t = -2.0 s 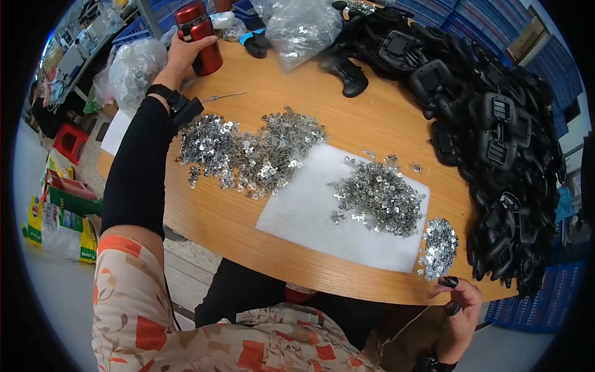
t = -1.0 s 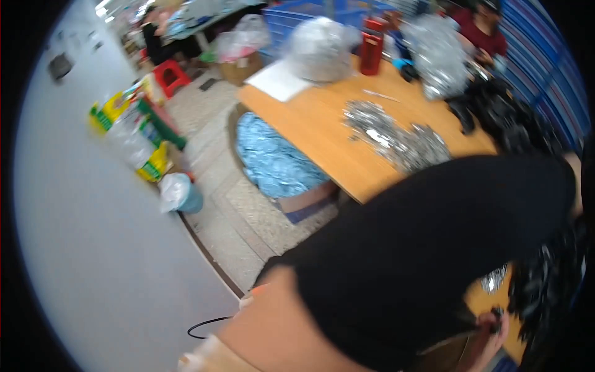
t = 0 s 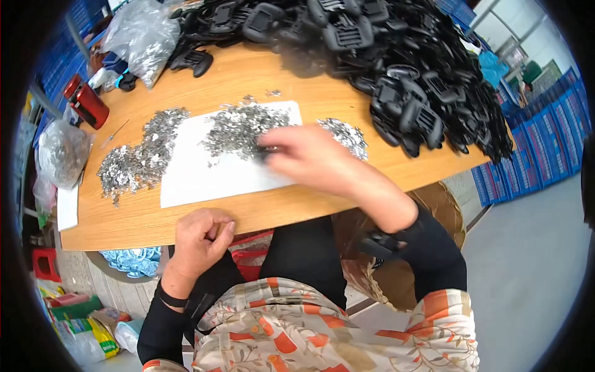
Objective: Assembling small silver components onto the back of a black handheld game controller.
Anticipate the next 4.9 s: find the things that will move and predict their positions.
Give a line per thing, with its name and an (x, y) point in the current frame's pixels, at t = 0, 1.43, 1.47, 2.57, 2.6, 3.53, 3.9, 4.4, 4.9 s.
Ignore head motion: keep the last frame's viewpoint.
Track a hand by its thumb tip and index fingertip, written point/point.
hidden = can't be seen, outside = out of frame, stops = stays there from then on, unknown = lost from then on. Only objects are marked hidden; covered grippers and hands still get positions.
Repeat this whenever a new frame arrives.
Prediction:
black game controller back shell: (192, 61) (217, 54) (214, 55) (269, 25) (271, 25) (279, 23) (295, 9) (223, 37) (157, 83)
left hand: (229, 226)/(226, 224) (224, 222)/(219, 220) (221, 222)/(216, 216) (201, 92)/(208, 87) (202, 91)/(209, 87) (240, 78)/(233, 88) (239, 82)/(239, 78) (303, 149)/(304, 159) (304, 157)/(286, 169)
right hand: (272, 159)/(262, 146) (227, 58)/(233, 43) (226, 57)/(232, 43) (288, 15)/(268, 24) (291, 14)/(270, 23) (301, 21)/(276, 26) outside (274, 8)/(225, 12) (201, 48)/(180, 49)

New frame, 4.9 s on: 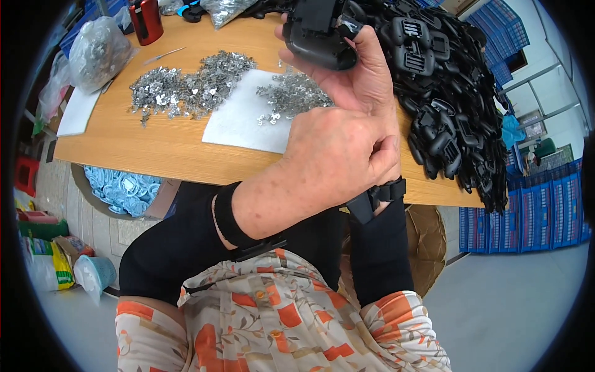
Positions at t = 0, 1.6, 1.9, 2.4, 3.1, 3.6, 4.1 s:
black game controller back shell: (319, 25) (116, 79) (122, 80) (153, 68) (172, 9) hidden hidden
right hand: (351, 22)/(307, 8) (125, 74)/(109, 87) (134, 71)/(115, 85) (190, 53)/(141, 68) unknown

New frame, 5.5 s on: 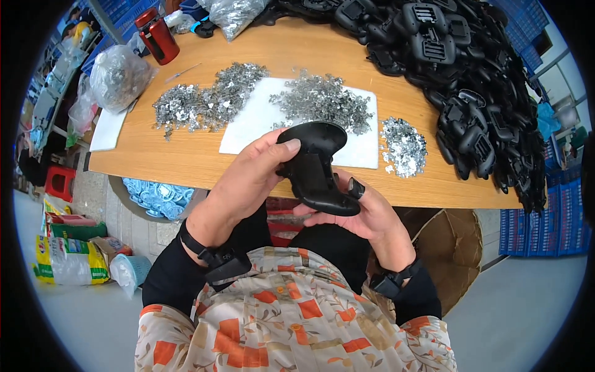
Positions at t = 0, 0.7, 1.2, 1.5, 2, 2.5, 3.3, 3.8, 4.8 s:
black game controller back shell: (315, 169) (318, 142) (321, 143) (289, 140) (306, 164) (304, 164) (302, 166) (302, 165) (308, 165)
left hand: (294, 141)/(311, 135) (286, 112)/(338, 120) (307, 119)/(321, 118) (272, 118)/(288, 115) (300, 154)/(304, 139) (302, 158)/(300, 134) (299, 158)/(293, 128) (298, 156)/(292, 127) (301, 156)/(313, 152)
right hand: (347, 179)/(308, 176) (335, 165)/(347, 137) (359, 165)/(365, 142) (428, 172)/(428, 162) (400, 183)/(402, 170) (405, 182)/(408, 170) (394, 185)/(394, 174) (391, 206)/(392, 189) (372, 218)/(377, 206)

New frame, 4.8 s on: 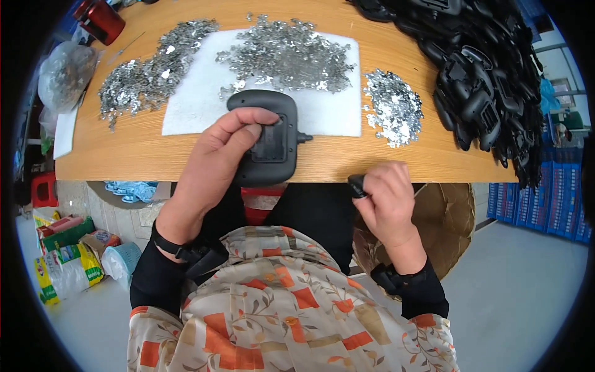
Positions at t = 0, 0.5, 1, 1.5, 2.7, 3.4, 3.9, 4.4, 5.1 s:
black game controller back shell: (268, 139) (277, 160) (265, 140) (259, 140) (266, 144) (247, 160) (250, 166) (202, 166) (186, 159)
small silver battery contact: hidden (291, 144) (281, 144) (297, 126) (283, 124) hidden hidden hidden hidden
left hand: (256, 128)/(273, 121) (280, 147)/(286, 152) (273, 152)/(273, 150) (247, 139)/(262, 103) (254, 137)/(267, 107) (211, 129)/(218, 91) (223, 132)/(236, 112) (206, 132)/(227, 117) (208, 145)/(216, 112)
right hand: (354, 197)/(360, 185) (311, 167)/(309, 149) (302, 155)/(299, 142) (306, 142)/(309, 128) (307, 156)/(298, 134) (279, 140)/(269, 134) (265, 130)/(259, 132) (224, 137)/(223, 126) (211, 130)/(207, 118)

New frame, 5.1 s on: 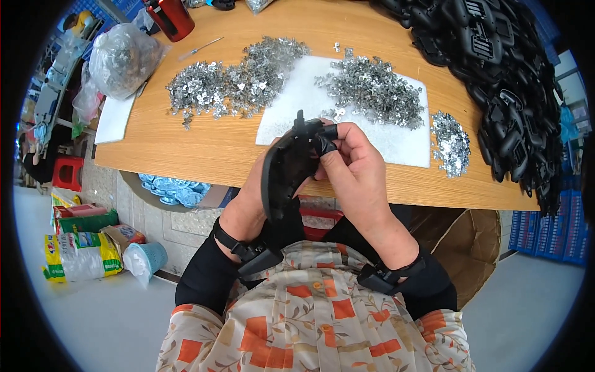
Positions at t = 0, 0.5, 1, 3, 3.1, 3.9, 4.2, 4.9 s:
black game controller back shell: (289, 169) (298, 174) (296, 174) (339, 142) (338, 141) (270, 147) (273, 146) (277, 150)
left hand: (316, 160)/(323, 131) (315, 144)/(326, 124) (313, 138)/(327, 122) (145, 72)/(153, 58) (143, 70)/(152, 56) (262, 139)/(269, 124) (261, 142)/(260, 114) (269, 147)/(271, 119)
right hand: (321, 147)/(316, 135) (320, 150)/(311, 136) (315, 149)/(310, 139) (367, 157)/(361, 122) (367, 156)/(360, 122) (366, 140)/(364, 119) (372, 120)/(366, 103) (339, 116)/(333, 108)

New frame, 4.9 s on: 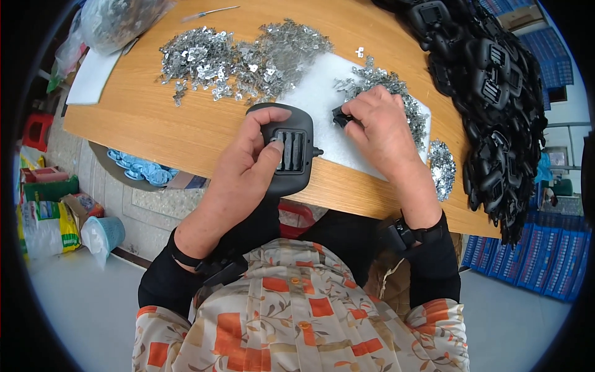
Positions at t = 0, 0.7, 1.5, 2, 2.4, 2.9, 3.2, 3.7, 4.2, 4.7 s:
black game controller back shell: (285, 151) (288, 150) (290, 153) (290, 153) (292, 153) (289, 151) (302, 169) (308, 175) (274, 171) (244, 156)
small silver battery contact: (336, 122) (334, 120) (301, 135) (299, 135) hidden hidden hidden hidden hidden hidden
left hand: (278, 146)/(285, 114) (278, 150)/(275, 101) (281, 153)/(280, 104) (282, 150)/(280, 103) (284, 151)/(282, 103) (275, 151)/(262, 87) (265, 151)/(268, 104) (285, 157)/(296, 127) (288, 163)/(295, 140) (252, 137)/(298, 119)
right hand: (351, 126)/(347, 115) (354, 134)/(353, 122) (318, 142)/(312, 126) (320, 141)/(316, 126) (317, 140)/(312, 122) (321, 144)/(309, 135) (339, 153)/(323, 147) (344, 150)/(327, 144) (297, 156)/(290, 149) (320, 176)/(311, 158)

